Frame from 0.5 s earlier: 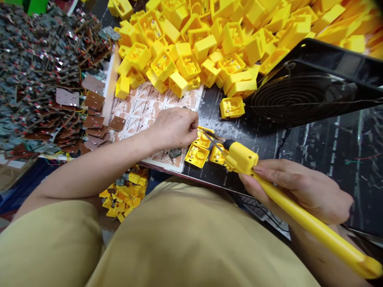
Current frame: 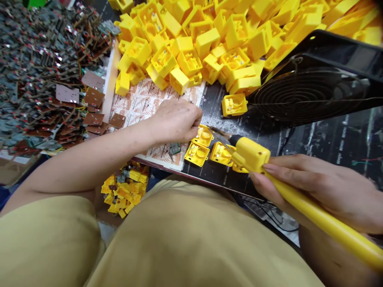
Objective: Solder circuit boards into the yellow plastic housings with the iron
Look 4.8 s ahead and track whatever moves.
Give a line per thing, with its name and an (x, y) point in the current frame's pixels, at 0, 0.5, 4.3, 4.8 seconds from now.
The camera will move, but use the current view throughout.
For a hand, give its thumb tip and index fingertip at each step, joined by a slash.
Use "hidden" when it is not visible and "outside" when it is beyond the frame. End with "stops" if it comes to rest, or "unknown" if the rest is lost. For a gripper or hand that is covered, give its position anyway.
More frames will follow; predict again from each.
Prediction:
yellow soldering iron: (245, 156) (250, 154) (266, 139) (240, 136)
yellow plastic housing: (203, 136) (203, 136) (178, 148) hidden
yellow plastic housing: (197, 154) (197, 154) (172, 167) hidden
yellow plastic housing: (222, 154) (222, 154) (222, 154) (211, 154)
yellow plastic housing: (240, 167) (240, 167) (243, 164) (226, 166)
left hand: (189, 128)/(189, 130) (189, 128)/(189, 131) (174, 183)/(193, 146) (133, 95)/(119, 85)

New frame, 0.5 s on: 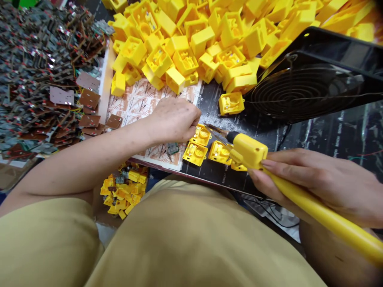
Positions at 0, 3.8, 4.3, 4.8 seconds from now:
yellow soldering iron: (249, 152) (265, 137) (239, 135) (244, 136)
yellow plastic housing: (201, 135) (177, 148) hidden hidden
yellow plastic housing: (195, 153) (171, 167) hidden hidden
yellow plastic housing: (221, 152) (221, 152) (210, 153) (213, 153)
yellow plastic housing: (239, 165) (243, 163) (225, 165) (225, 165)
left hand: (188, 127)/(188, 130) (174, 183)/(192, 146) (130, 96)/(116, 86) (178, 159)/(184, 134)
right hand: (249, 171)/(253, 175) (229, 170)/(236, 154) (214, 163)/(216, 150) (216, 162)/(216, 153)

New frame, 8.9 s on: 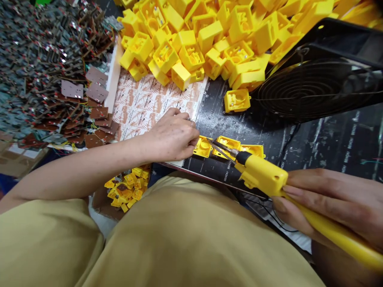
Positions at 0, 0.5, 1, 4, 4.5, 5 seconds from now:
yellow soldering iron: (263, 175) (255, 173) (248, 171) hidden (246, 133) (245, 134)
yellow plastic housing: (202, 147) (202, 147) (202, 147) (189, 151) hidden hidden
small wired circuit board: hidden (176, 147) (184, 138) hidden hidden hidden
left hand: (192, 143)/(187, 147) (185, 138)/(186, 141) (191, 139)/(190, 141) (188, 160)/(201, 146) (118, 101)/(105, 84) (99, 93)/(97, 84)

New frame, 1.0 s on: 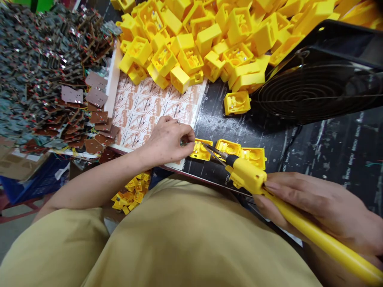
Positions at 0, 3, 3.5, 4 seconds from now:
yellow soldering iron: (248, 176) hidden (246, 136) (245, 137)
yellow plastic housing: (201, 150) (189, 155) hidden hidden
left hand: (191, 142)/(189, 145) (188, 164)/(200, 149) (118, 106)/(105, 89) (99, 98)/(96, 89)

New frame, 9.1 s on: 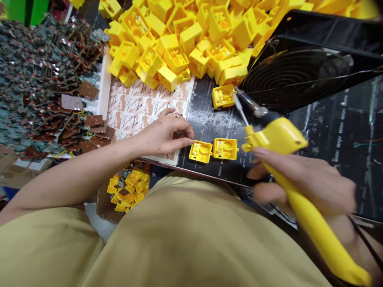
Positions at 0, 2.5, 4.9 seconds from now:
yellow soldering iron: hidden (282, 143) (290, 138)

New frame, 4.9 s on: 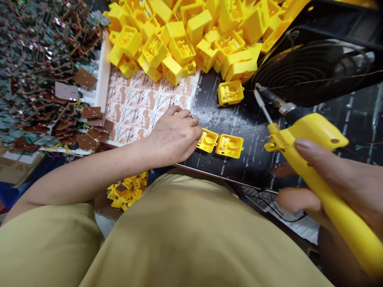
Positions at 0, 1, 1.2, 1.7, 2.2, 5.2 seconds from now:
yellow soldering iron: (308, 137) (276, 101) (229, 91) (213, 88) (189, 90) (280, 153)
yellow plastic housing: (230, 146) (230, 131) (205, 120) (199, 123) hidden (212, 131)
brown wired circuit board: hidden (186, 137) (186, 137) (179, 137) (165, 127) hidden
left hand: (198, 137)/(190, 139) (162, 115)/(168, 117) (172, 133)/(178, 126) (163, 124)/(167, 123) (164, 117)/(171, 124) (198, 127)/(194, 130)
right hand: (274, 184)/(301, 144) (235, 145)/(239, 131) (210, 134)/(208, 123) (196, 137)/(195, 123) (177, 138)/(177, 123) (275, 179)/(285, 163)

